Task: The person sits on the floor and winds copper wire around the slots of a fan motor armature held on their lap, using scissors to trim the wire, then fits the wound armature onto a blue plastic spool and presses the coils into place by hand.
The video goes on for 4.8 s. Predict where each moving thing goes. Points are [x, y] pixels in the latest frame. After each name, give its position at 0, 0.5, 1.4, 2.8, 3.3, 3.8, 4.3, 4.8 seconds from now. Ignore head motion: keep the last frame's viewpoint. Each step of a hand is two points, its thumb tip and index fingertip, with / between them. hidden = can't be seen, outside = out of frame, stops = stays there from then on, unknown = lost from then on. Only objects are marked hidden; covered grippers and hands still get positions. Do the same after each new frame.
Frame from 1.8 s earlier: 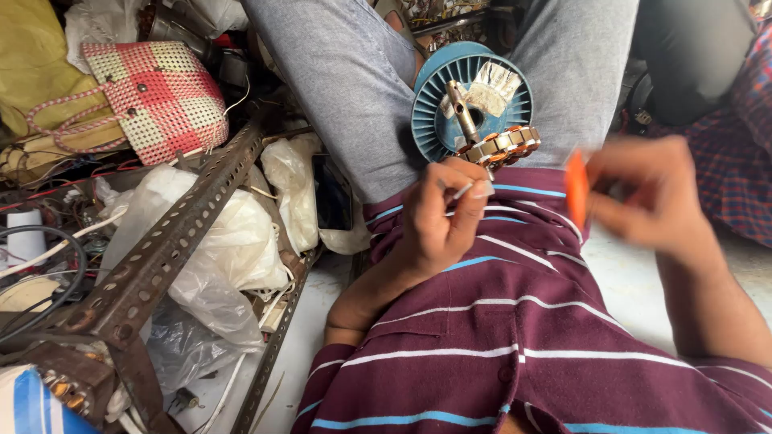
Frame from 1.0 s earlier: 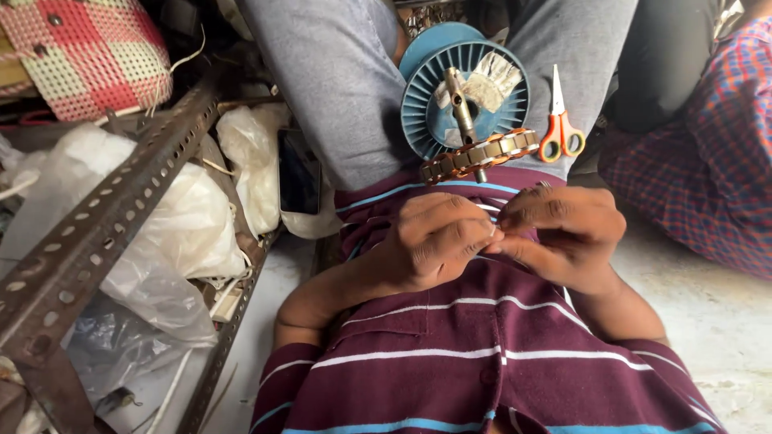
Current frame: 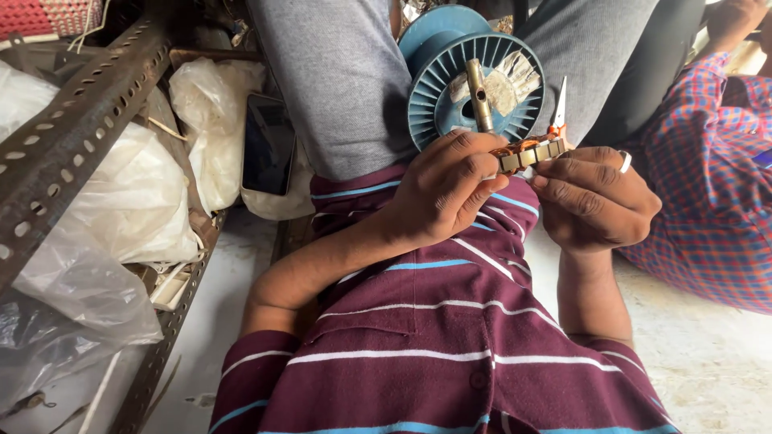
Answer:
copper-wound fan armature with shaft: [504, 157] [505, 161] [507, 163] [505, 163] [501, 160] [492, 161] [490, 178] [491, 169]
small white insulation strip: [530, 202] [525, 182] [513, 178] [510, 178] [501, 177] [500, 174] [502, 189] [500, 182]
left hand: [509, 178]/[495, 166] [512, 205]/[490, 210] [503, 210]/[484, 207] [494, 207]/[478, 208] [489, 209]/[472, 207] [470, 179]/[454, 189] [422, 98]/[421, 100] [492, 188]/[483, 147]
right hand: [535, 165]/[542, 176] [537, 182]/[540, 182] [518, 178]/[523, 177] [514, 187]/[518, 177] [500, 177]/[508, 172] [504, 179]/[530, 160] [505, 191]/[536, 173] [507, 187]/[527, 165]

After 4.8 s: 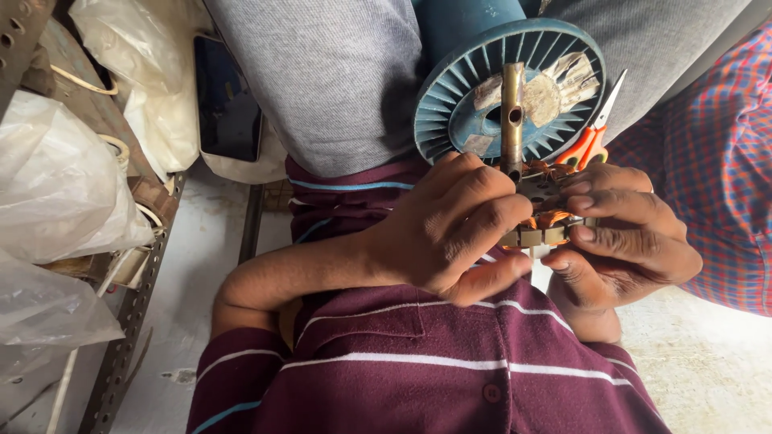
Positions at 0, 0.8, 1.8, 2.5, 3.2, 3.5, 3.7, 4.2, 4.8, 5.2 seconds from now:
orange-handled scissors: [594, 133] [594, 133] [594, 133] [594, 133] [594, 133] [594, 133] [594, 133] [594, 133] [616, 163] [539, 326]
copper-wound fan armature with shaft: [519, 203] [514, 213] [517, 210] [511, 184] stops
small white insulation strip: hidden hidden hidden hidden [575, 392] [581, 382] [581, 395] [567, 364] [628, 403] [632, 409]
left hand: [530, 264]/[525, 207] [525, 258]/[506, 228] [562, 275]/[564, 244] outside/[531, 370] outside/[557, 385] [587, 424]/[572, 390] outside/[602, 411] [578, 365]/[544, 352] [642, 418]/[609, 377] [655, 416]/[616, 385]
right hand: [549, 266]/[578, 230] [538, 262]/[566, 242] [563, 264]/[592, 244] [622, 339]/[654, 314] [589, 395]/[586, 371] [559, 369]/[575, 355] [571, 365]/[611, 341] [668, 245]/[679, 241] [628, 213]/[651, 176] [560, 413]/[573, 349]

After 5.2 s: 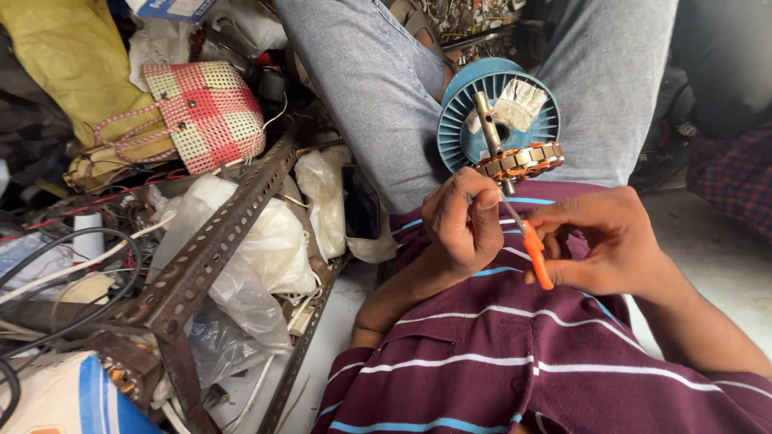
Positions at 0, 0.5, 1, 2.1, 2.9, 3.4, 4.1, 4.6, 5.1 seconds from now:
orange-handled scissors: [532, 241] [521, 233] [524, 233] [597, 124] [572, 134] stops
copper-wound fan armature with shaft: [513, 162] [513, 162] [513, 162] [513, 162] [503, 188] [508, 191] [501, 185] [496, 184] [493, 183]
small white insulation strip: [495, 197] [495, 198] [492, 193] [475, 200] [493, 189] [496, 194] [493, 192] [481, 191] [467, 187]
left hand: [493, 186]/[491, 192] [486, 196]/[487, 195] [484, 190]/[485, 195] [475, 201]/[465, 197] [481, 216]/[467, 193] [483, 204]/[473, 200] [478, 205]/[467, 189] stops
right hand: [534, 280]/[529, 228] [527, 264]/[524, 211] [537, 260]/[528, 210] [585, 152]/[600, 144] [502, 184]/[515, 188] [499, 192]/[503, 192] [499, 182]/[507, 189] [485, 184]/[487, 191] [469, 183]/[468, 184]

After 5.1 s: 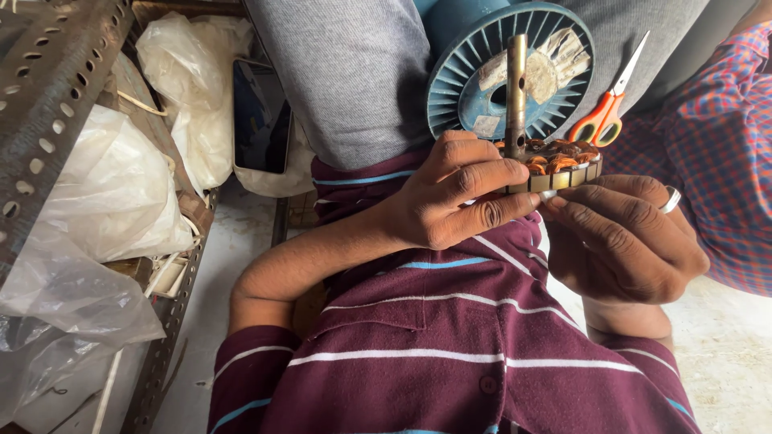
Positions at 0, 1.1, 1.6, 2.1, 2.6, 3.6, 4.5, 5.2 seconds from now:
orange-handled scissors: [610, 102] [610, 102] [610, 102] [610, 102] [610, 102] [610, 102] [610, 102] [659, 212]
copper-wound fan armature with shaft: [526, 165] [520, 166] [511, 174] [494, 175] [512, 173] [521, 194] stops
small white insulation strip: [548, 195] hidden [534, 214] hidden hidden hidden hidden hidden
small white insulation strip: hidden hidden hidden hidden hidden hidden [546, 328] [575, 325]
left hand: [530, 212]/[542, 200] [518, 211]/[534, 197] [520, 209]/[507, 125] [502, 205]/[458, 164] [522, 200]/[524, 168] [563, 212]/[532, 165] [541, 338]/[532, 327] [586, 325]/[570, 311]
right hand: [549, 187]/[556, 193] [543, 189]/[546, 189] [535, 206]/[563, 209] [528, 229]/[615, 198] [545, 225]/[621, 208] unknown

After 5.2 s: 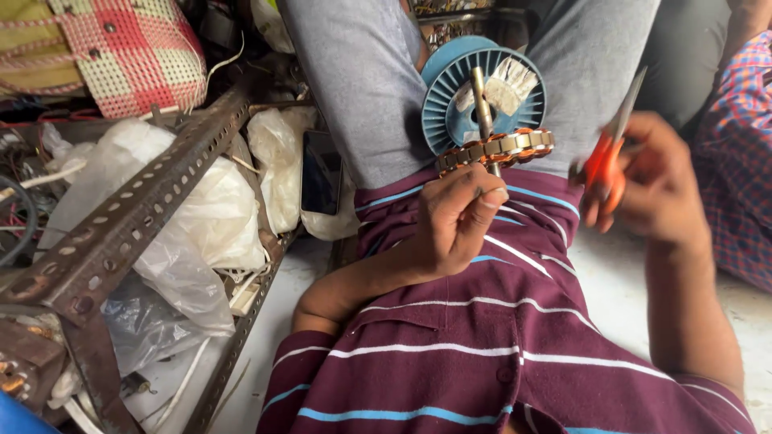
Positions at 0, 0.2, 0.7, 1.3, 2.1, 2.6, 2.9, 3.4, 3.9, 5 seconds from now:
orange-handled scissors: [609, 154] [549, 230] [537, 228] [541, 229] [553, 135] stops
copper-wound fan armature with shaft: [493, 149] [493, 149] [493, 149] [493, 149] [493, 149] [493, 149] [473, 158] [469, 161] [469, 161] [458, 157]
small white insulation strip: [513, 215] [515, 208] [521, 189] [518, 189] [487, 212] [470, 224] [470, 165] [479, 167] [480, 168] [459, 161]
left hand: [498, 191]/[499, 197] [516, 188]/[512, 193] [520, 192]/[516, 191] [521, 197]/[519, 208] [469, 211]/[456, 202] [463, 225]/[467, 215] [454, 173]/[437, 138] [455, 174]/[442, 139] [459, 175]/[447, 140] [452, 169]/[443, 149]
right hand: [601, 182]/[601, 132] [559, 251]/[553, 194] [553, 262]/[537, 206] [560, 261]/[541, 209] [501, 202]/[516, 191] [464, 229]/[475, 224] [474, 155]/[482, 162] [488, 159]/[494, 165] [489, 160]/[493, 163] [461, 160]/[468, 159]

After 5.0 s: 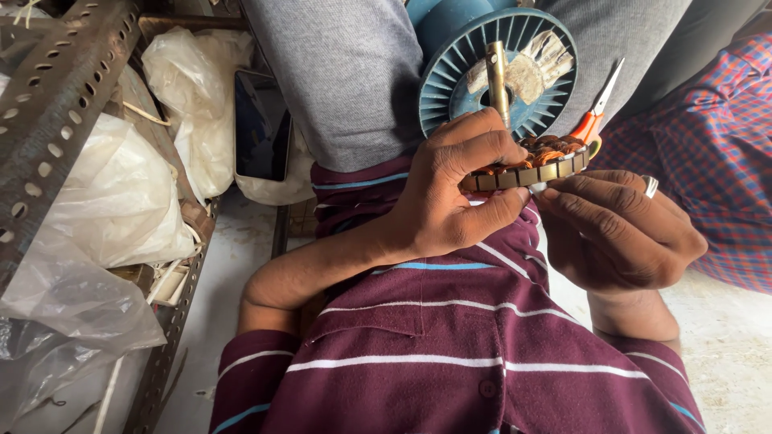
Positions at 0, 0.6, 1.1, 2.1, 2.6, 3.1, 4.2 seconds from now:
copper-wound fan armature with shaft: [516, 165] [517, 159] [511, 182] [508, 196] [516, 203] [527, 176] [527, 176]
small white insulation strip: [537, 187] [532, 182] [524, 208] [526, 190] hidden hidden hidden
left hand: [521, 193]/[516, 166] [515, 189]/[511, 165] [519, 227]/[506, 177] [525, 206]/[512, 172] [578, 240]/[560, 194] [580, 222]/[545, 169] [552, 285]/[538, 274]
right hand: [540, 184]/[554, 189] [541, 185]/[539, 184] [525, 202]/[563, 180] [539, 214]/[602, 190] outside unknown

